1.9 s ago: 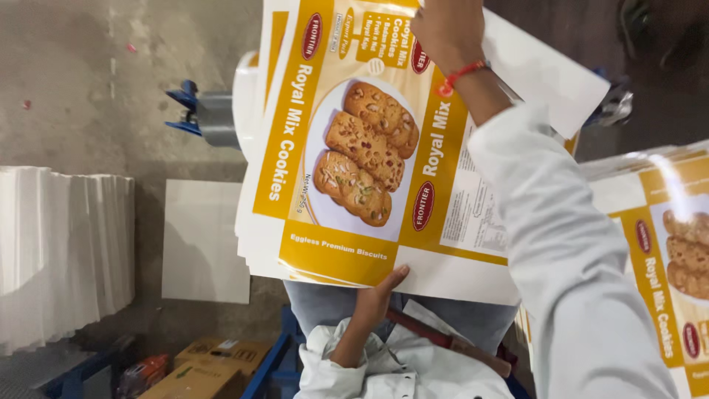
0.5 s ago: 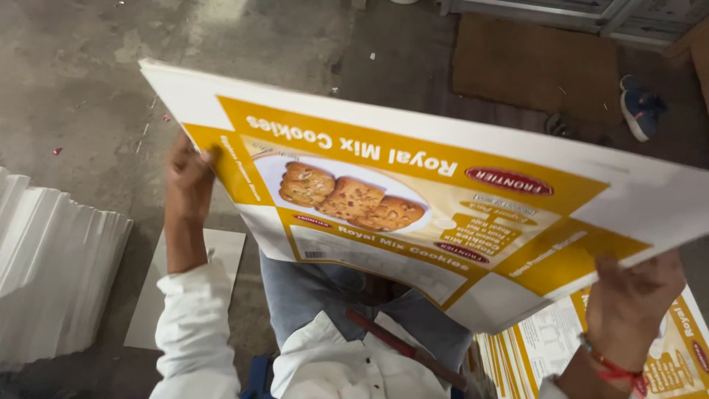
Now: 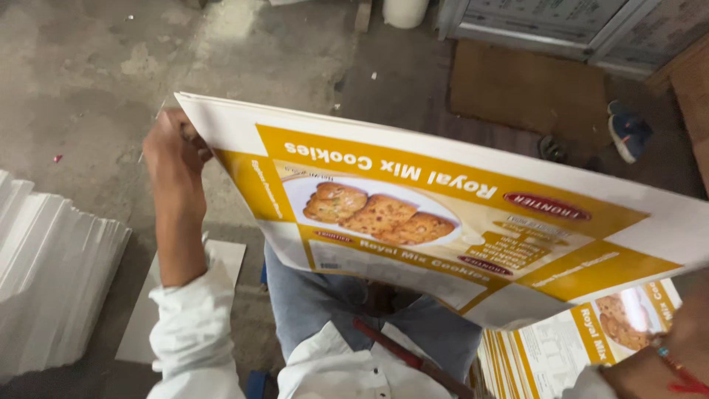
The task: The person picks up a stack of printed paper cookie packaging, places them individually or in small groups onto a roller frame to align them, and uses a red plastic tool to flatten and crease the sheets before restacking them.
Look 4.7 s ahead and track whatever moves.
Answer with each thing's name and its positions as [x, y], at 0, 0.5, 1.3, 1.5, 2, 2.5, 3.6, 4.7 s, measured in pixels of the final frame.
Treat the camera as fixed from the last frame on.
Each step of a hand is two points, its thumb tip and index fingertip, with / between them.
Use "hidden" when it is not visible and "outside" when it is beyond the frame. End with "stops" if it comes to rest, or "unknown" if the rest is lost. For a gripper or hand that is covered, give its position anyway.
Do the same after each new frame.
bundle of printed cookie box sheets: [427, 216] [421, 204] [413, 196] [432, 193] [706, 253] [656, 325] [681, 313] [630, 280]
red blade tool with brown handle: [412, 359] [412, 359] [412, 359] [412, 359] [412, 359] [412, 359] [412, 359] [472, 284]
roll of printed cookie packaging: [278, 168] [278, 168] [278, 168] [278, 168] [278, 168] [278, 168] [278, 168] [389, 173]
left hand: [172, 115]/[192, 114] [231, 118]/[261, 113] [313, 258]/[308, 245] [323, 251]/[317, 239] [489, 241]/[485, 223] [526, 260]/[516, 237] [535, 235]/[548, 207] [395, 180]/[385, 159]
right hand: [661, 250]/[680, 234] [646, 197]/[666, 174] [486, 289]/[492, 279] [494, 284]/[509, 271] outside outside outside [473, 282]/[467, 289]

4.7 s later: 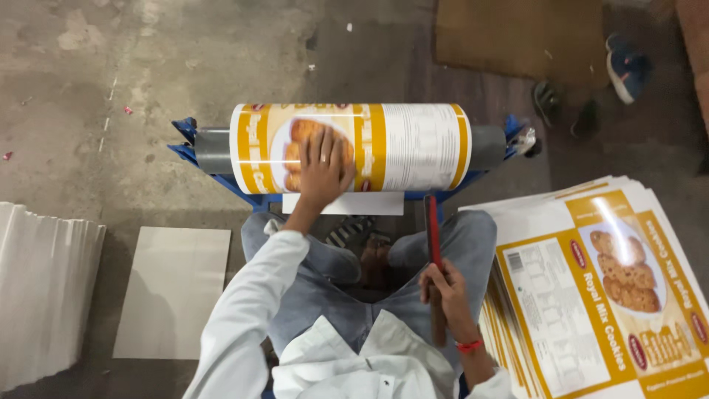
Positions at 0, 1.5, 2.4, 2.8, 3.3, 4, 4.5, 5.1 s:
red blade tool with brown handle: [435, 266] [374, 208] [429, 165] [411, 186] [440, 160] [439, 161] [453, 161] [322, 222]
roll of printed cookie packaging: [350, 147] [336, 137] [337, 139] [347, 154] [331, 148] [332, 145] [346, 152] [380, 158]
bundle of printed cookie box sheets: hidden [336, 74] [335, 90] [347, 111] [328, 101] [328, 98] [340, 108] [369, 115]
left hand: [350, 163]/[337, 140] [312, 75]/[318, 65] [321, 108]/[321, 82] [333, 145]/[336, 107] [309, 107]/[314, 85] [315, 111]/[313, 79] [325, 134]/[329, 101] [339, 134]/[346, 108]
right hand: [434, 267]/[429, 275] [372, 197]/[370, 202] [428, 148]/[425, 155] [432, 150]/[428, 156] [445, 143]/[441, 149] [441, 143]/[433, 149] [457, 144]/[448, 151] [304, 184]/[297, 183]

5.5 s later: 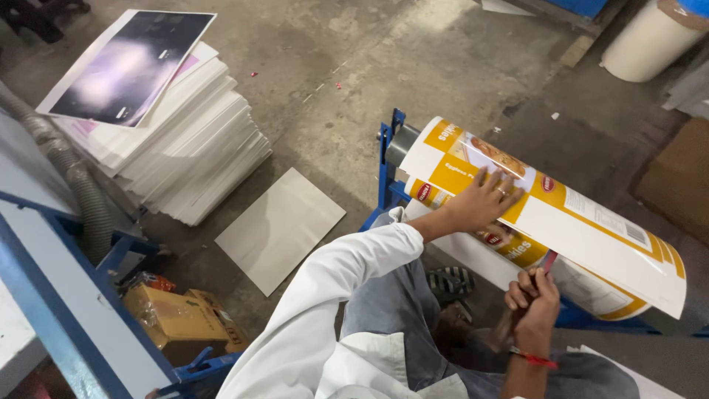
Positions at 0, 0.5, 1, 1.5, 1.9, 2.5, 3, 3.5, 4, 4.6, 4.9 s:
red blade tool with brown handle: [525, 297] [576, 311] [614, 317] [530, 280] [618, 319] [505, 300] [486, 280] [488, 302] [588, 323] [433, 263] [524, 309]
roll of printed cookie packaging: [532, 255] [523, 231] [497, 236] [499, 221] [511, 240] [526, 261] [534, 262] [488, 237] [490, 228] [502, 239] [540, 265]
bundle of printed cookie box sheets: [548, 211] [539, 183] [519, 193] [517, 177] [524, 198] [525, 210] [538, 209] [515, 205] [516, 187] [525, 193] [544, 207]
left hand: [504, 233]/[518, 189] [520, 178]/[524, 167] [494, 202]/[513, 173] [483, 181]/[498, 161] [490, 192]/[505, 171] [471, 224]/[496, 193] [498, 203]/[515, 178] [483, 206]/[506, 185] [501, 190]/[510, 170] [495, 203]/[515, 183] [493, 222]/[509, 191]
right hand: [543, 270]/[533, 277] [581, 300]/[578, 307] [628, 307]/[615, 308] [538, 266]/[531, 279] [629, 304]/[624, 306] [521, 277]/[516, 281] [495, 260]/[490, 263] [507, 271]/[497, 276] [602, 310]/[589, 316] [440, 242]/[440, 232] [542, 284]/[533, 291]

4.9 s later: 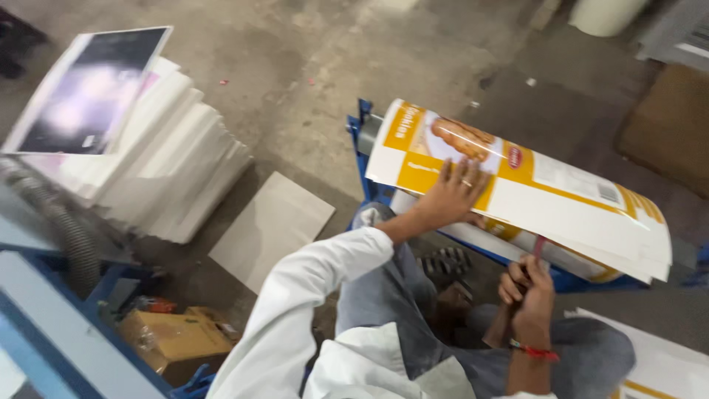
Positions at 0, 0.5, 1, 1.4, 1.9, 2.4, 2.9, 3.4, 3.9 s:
red blade tool with brown handle: [521, 290] [546, 288] [595, 300] [598, 279] [595, 274] [488, 290] [602, 269] [487, 282] [560, 268]
roll of printed cookie packaging: [526, 244] [522, 216] [490, 211] [491, 207] [484, 213] [483, 231] [478, 205] [479, 225] [487, 211]
bundle of printed cookie box sheets: [518, 186] [518, 163] [496, 168] [498, 166] [497, 169] [498, 190] [495, 163] [504, 184] [503, 166]
left hand: [474, 210]/[482, 177] [487, 167]/[489, 149] [471, 179]/[480, 151] [477, 175]/[484, 147] [471, 182]/[481, 152] [457, 214]/[468, 178] [467, 177]/[475, 151] [470, 199]/[478, 165] [470, 168]/[480, 153]
right hand: [533, 263]/[525, 271] [547, 278]/[538, 284] [605, 286]/[592, 289] [613, 265]/[600, 267] [608, 258]/[599, 264] [495, 256]/[486, 266] [622, 260]/[607, 262] [495, 247]/[484, 257] [569, 256]/[557, 265]

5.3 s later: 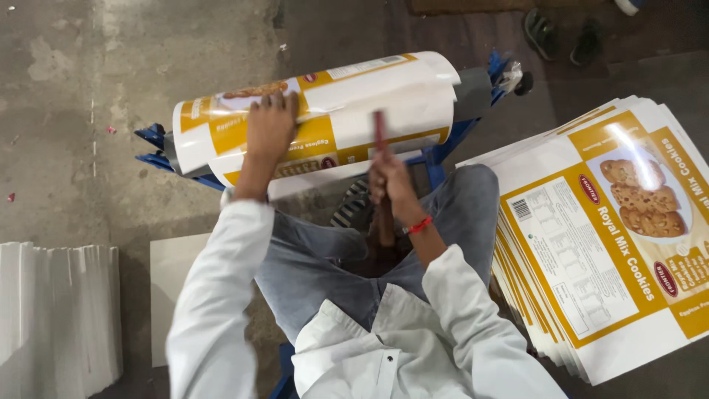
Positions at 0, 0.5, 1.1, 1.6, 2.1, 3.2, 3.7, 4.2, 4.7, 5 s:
red blade tool with brown handle: [382, 177] [408, 158] [430, 152] [314, 213] [411, 151] [433, 137] [356, 172] [396, 162] [382, 164] [372, 184]
bundle of printed cookie box sheets: [316, 98] [315, 95] [315, 103] [318, 113] [313, 95] [306, 95] [313, 99] [305, 95] [309, 95] [310, 107]
left hand: [294, 118]/[291, 93] [294, 122]/[294, 96] [295, 118]/[298, 96] [298, 127]/[297, 113] [296, 104]/[295, 98] [292, 101]/[292, 100] [296, 113]/[299, 99] [291, 103]/[291, 98] [296, 108]/[297, 95] [295, 137]/[291, 105]
right hand: [382, 151]/[382, 165] [421, 117]/[409, 140] [433, 136]/[423, 145] [299, 182]/[298, 191] [410, 138]/[402, 151] [431, 124]/[426, 133] [360, 140]/[355, 150] [395, 132]/[391, 145] [382, 132]/[376, 139] [355, 153]/[356, 166]

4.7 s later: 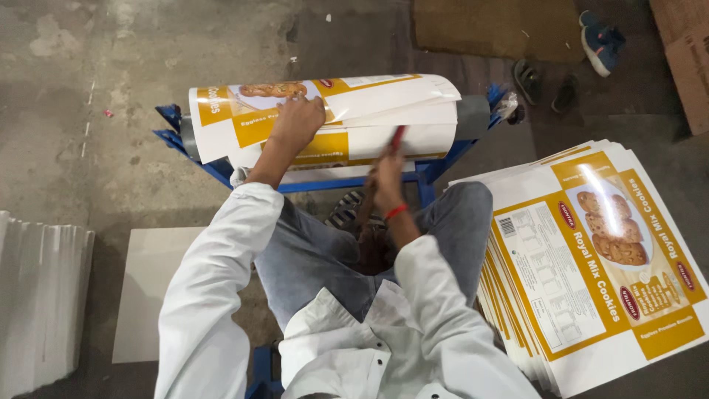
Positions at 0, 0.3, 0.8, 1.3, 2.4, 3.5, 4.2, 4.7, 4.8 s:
red blade tool with brown handle: [381, 177] [372, 195] [430, 158] [320, 201] [394, 324] stops
roll of printed cookie packaging: [338, 144] [342, 146] [330, 150] [335, 153] hidden hidden hidden [442, 113] [442, 113]
bundle of printed cookie box sheets: [323, 102] [325, 113] [316, 109] [318, 111] [330, 134] [373, 188] [345, 176] [330, 189] [327, 187]
left hand: [310, 113]/[312, 101] [306, 139]/[307, 108] [306, 113]/[306, 113] [308, 122]/[307, 117] [322, 175]/[328, 151] [220, 176]/[226, 187] [174, 245]/[232, 201] [229, 260]/[236, 246] [222, 254]/[236, 245]
right hand: [388, 146]/[382, 152] [364, 161]/[364, 174] [435, 142]/[429, 149] [302, 177]/[305, 189] [452, 114]/[438, 123] [455, 239]/[453, 219] [439, 217]/[440, 214] [366, 356]/[354, 358] [418, 262]/[402, 246]

